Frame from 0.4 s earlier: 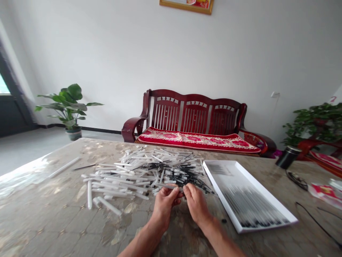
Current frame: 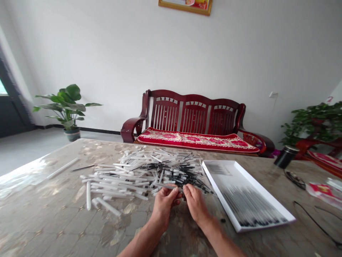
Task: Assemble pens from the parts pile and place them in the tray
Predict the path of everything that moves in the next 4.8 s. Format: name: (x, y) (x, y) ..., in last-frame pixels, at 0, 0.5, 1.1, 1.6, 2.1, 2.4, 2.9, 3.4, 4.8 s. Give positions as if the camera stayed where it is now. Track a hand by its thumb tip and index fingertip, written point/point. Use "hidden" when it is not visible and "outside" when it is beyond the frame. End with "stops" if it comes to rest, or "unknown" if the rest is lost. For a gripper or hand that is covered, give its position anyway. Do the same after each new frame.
translucent white pen barrel: (173, 188) (173, 188) (176, 188) (167, 182) (157, 177) (159, 178) (164, 179) (168, 181) (227, 176)
left hand: (179, 188)/(176, 188) (179, 188)/(176, 189) (180, 188)/(178, 192) (168, 182)/(171, 180) (161, 174)/(160, 176) (163, 174)/(162, 177) (166, 175)/(163, 179) (169, 178)/(166, 180) (178, 187)/(174, 184)
right hand: (184, 186)/(184, 196) (183, 187)/(182, 196) (188, 183)/(186, 199) (189, 184)/(184, 194) (187, 179)/(185, 180) (186, 179)/(184, 178) (183, 181)/(178, 178) (181, 183)/(176, 180) (236, 178)/(234, 181)

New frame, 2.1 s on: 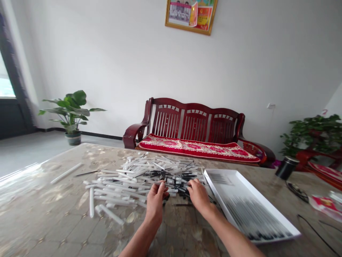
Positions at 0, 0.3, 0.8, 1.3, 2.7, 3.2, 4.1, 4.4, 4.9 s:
translucent white pen barrel: (161, 185) (163, 185) (168, 186) (172, 189) (230, 186) (223, 182) hidden hidden hidden
translucent white pen barrel: hidden hidden hidden hidden hidden hidden hidden (164, 185) (175, 188)
left hand: (166, 181)/(164, 183) (168, 182)/(166, 185) (170, 183)/(167, 186) (173, 186)/(170, 188) (182, 195)/(178, 192) (181, 194)/(178, 193) (177, 211)/(182, 210) (174, 207)/(179, 206) (172, 186)/(173, 186)
right hand: (190, 187)/(188, 188) (189, 188)/(187, 186) (187, 189)/(181, 186) (185, 191)/(179, 189) (239, 188)/(237, 191) (230, 186)/(228, 187) (164, 172)/(162, 170) (165, 170)/(165, 171) (181, 189)/(179, 191)

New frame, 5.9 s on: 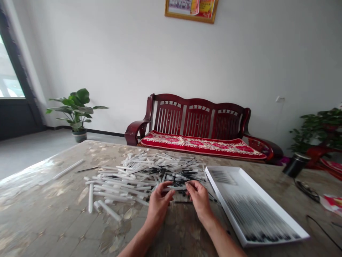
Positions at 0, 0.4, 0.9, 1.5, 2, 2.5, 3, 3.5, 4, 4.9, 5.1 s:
translucent white pen barrel: (177, 188) (166, 187) (157, 185) (151, 183) (162, 184) (166, 186) (167, 186) (168, 188) (168, 188) (171, 189) (171, 190)
left hand: (175, 190)/(173, 184) (167, 182)/(167, 186) (159, 182)/(157, 183) (155, 179)/(152, 184) (167, 181)/(163, 184) (169, 185)/(167, 188) (170, 186)/(167, 188) (172, 187)/(169, 188) (172, 188)/(169, 188) (175, 190)/(172, 190) (176, 190)/(172, 190)
right hand: (186, 184)/(184, 186) (183, 185)/(181, 187) (189, 185)/(188, 188) (192, 189)/(190, 191) (189, 191)/(188, 194) (187, 195)/(184, 195) (192, 199)/(184, 201) (186, 189)/(186, 188) (186, 189)/(186, 188) (185, 190)/(183, 194) (187, 188)/(185, 198)

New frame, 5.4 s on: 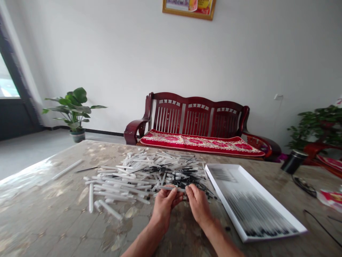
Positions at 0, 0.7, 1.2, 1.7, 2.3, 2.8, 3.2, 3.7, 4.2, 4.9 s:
translucent white pen barrel: (173, 188) (173, 188) (174, 188) (179, 187) (170, 184) (151, 181) (150, 181) (153, 181) (162, 183) (170, 184)
left hand: (178, 188)/(174, 189) (178, 187)/(173, 188) (179, 188)/(175, 189) (180, 186)/(182, 194) (172, 181)/(169, 182) (153, 176)/(152, 180) (154, 177)/(153, 180) (157, 177)/(156, 180) (165, 180)/(163, 182) (169, 184)/(167, 184)
right hand: (186, 187)/(186, 196) (186, 186)/(185, 196) (186, 184)/(185, 197) (192, 182)/(196, 197) (193, 188)/(189, 187) (180, 193)/(175, 192) (175, 191)/(174, 189) (178, 189)/(174, 190) (180, 186)/(175, 184) (179, 187)/(177, 188)

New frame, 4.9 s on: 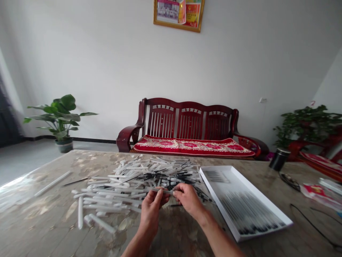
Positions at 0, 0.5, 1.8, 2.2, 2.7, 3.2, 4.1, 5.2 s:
translucent white pen barrel: (165, 191) (203, 174) hidden hidden hidden hidden hidden hidden
translucent white pen barrel: hidden hidden hidden hidden (159, 185) (155, 183) (151, 191) (156, 193)
left hand: (164, 190)/(162, 190) (174, 195)/(170, 191) (179, 213)/(183, 215) (174, 214)/(178, 214) (168, 204)/(173, 203) (163, 192)/(163, 199) (156, 188)/(156, 191) (158, 188)/(158, 192)
right hand: (175, 193)/(172, 194) (202, 180)/(199, 180) (200, 177)/(197, 178) (164, 188)/(158, 189) (163, 185)/(157, 186) (165, 175)/(163, 176) (165, 178)/(164, 177) (182, 195)/(176, 197)

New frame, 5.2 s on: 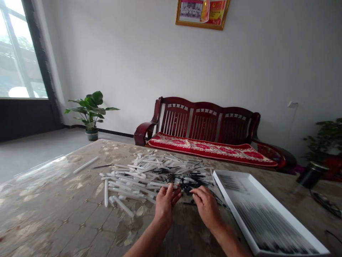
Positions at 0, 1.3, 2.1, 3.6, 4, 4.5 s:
translucent white pen barrel: (170, 187) (175, 188) (179, 190) (184, 191) stops
left hand: (173, 183)/(172, 187) (179, 189)/(178, 187) (187, 191)/(182, 190) (185, 189)/(180, 189) stops
right hand: (195, 194)/(189, 195) (196, 195)/(191, 193) (191, 193)/(190, 193) (198, 188)/(196, 200) (197, 188)/(195, 201) (197, 188)/(194, 198)

